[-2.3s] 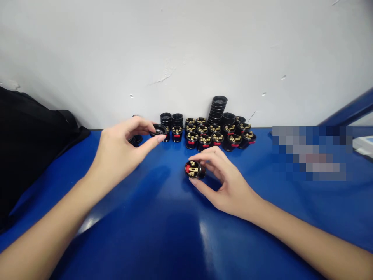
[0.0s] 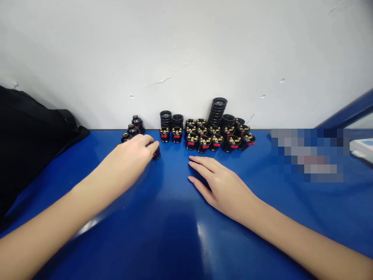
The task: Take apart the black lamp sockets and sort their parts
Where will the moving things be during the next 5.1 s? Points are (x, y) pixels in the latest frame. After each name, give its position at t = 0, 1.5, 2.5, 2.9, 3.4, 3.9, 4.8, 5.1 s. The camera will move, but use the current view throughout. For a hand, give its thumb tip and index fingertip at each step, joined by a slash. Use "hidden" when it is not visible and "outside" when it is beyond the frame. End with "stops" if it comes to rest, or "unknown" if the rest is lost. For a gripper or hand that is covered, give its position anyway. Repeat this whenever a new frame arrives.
black lamp socket body with red switch: (156, 152) (155, 127) stops
black lamp socket body with red switch: hidden (129, 155) (189, 166) (189, 170) stops
black threaded socket ring: hidden (130, 162) (199, 165) (199, 173) (199, 170) (200, 172) (199, 169) (199, 168)
left hand: (150, 150)/(157, 148) (125, 152)/(123, 151) (187, 172)/(190, 164) (187, 173)/(189, 168) (188, 177)/(191, 169) (188, 180)/(191, 169) (187, 178)/(190, 166) (187, 179)/(190, 166)
right hand: (192, 175)/(189, 163) (194, 177)/(189, 165) (195, 174)/(192, 162) (198, 178)/(192, 168) (199, 177)/(192, 155) (197, 179)/(190, 156) stops

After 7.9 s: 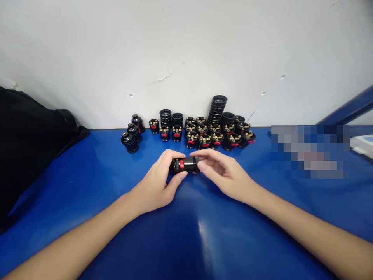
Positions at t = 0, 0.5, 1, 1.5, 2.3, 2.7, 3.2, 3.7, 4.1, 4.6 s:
black threaded socket ring: (198, 163) (199, 163) (198, 164) (200, 158) (189, 119) (184, 118) (181, 116) (177, 113) stops
left hand: (185, 172)/(187, 161) (184, 173)/(187, 161) (184, 172)/(187, 160) (182, 167)/(182, 156) (183, 168)/(183, 158) (182, 168)/(183, 158) (182, 168)/(183, 158) (185, 168)/(180, 154) (187, 173)/(182, 163) (184, 163)/(178, 168)
right hand: (196, 167)/(191, 157) (195, 168)/(191, 158) (194, 170)/(190, 157) (200, 166)/(195, 148) (180, 119)/(178, 119) (177, 118)/(175, 118) (176, 119)/(175, 118) (186, 140)/(191, 154) (189, 160)/(191, 176) (190, 176)/(181, 163)

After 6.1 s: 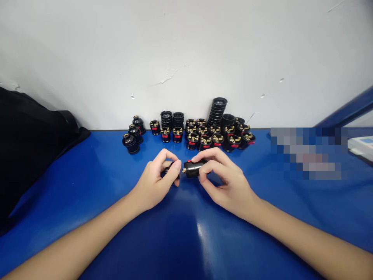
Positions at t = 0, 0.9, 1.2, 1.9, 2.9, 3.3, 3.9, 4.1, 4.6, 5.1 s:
black lamp socket body with red switch: (194, 169) (192, 168) (190, 167) (189, 163) (187, 161) (171, 157) (156, 137) stops
black domed socket cap: (172, 172) (156, 121) (165, 107) (167, 111) stops
complete black lamp socket with red switch: (131, 143) (131, 143) (131, 143) (131, 143) (131, 143) (131, 143) (135, 145) (136, 146) (138, 147) (187, 161)
left hand: (181, 161)/(178, 167) (161, 127)/(159, 127) (167, 111)/(167, 112) (169, 116)/(168, 116) (184, 165)/(191, 152) (169, 165)/(172, 159) (156, 137)/(156, 143) (157, 135)/(157, 138) (138, 143)/(136, 141) (183, 162)/(184, 156)
right hand: (200, 173)/(203, 182) (196, 175)/(184, 160) (198, 173)/(184, 162) (199, 174)/(184, 166) (200, 170)/(195, 164) (202, 170)/(194, 167) (199, 173)/(190, 164) (198, 174)/(191, 166) (199, 174)/(191, 167) (196, 172)/(191, 155)

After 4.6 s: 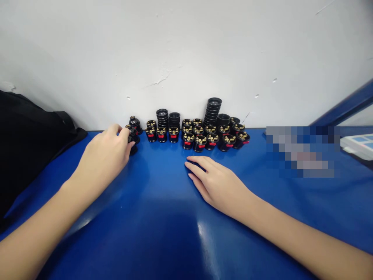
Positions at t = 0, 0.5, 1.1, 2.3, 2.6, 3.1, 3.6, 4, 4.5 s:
complete black lamp socket with red switch: (132, 147) (178, 160) (181, 163) (181, 169) stops
left hand: (132, 143)/(130, 141) (175, 161)/(176, 155) (181, 172)/(184, 159) (181, 177)/(185, 164) (180, 177)/(184, 164) stops
right hand: (192, 172)/(184, 166) (189, 171)/(184, 155) (188, 171)/(186, 160) stops

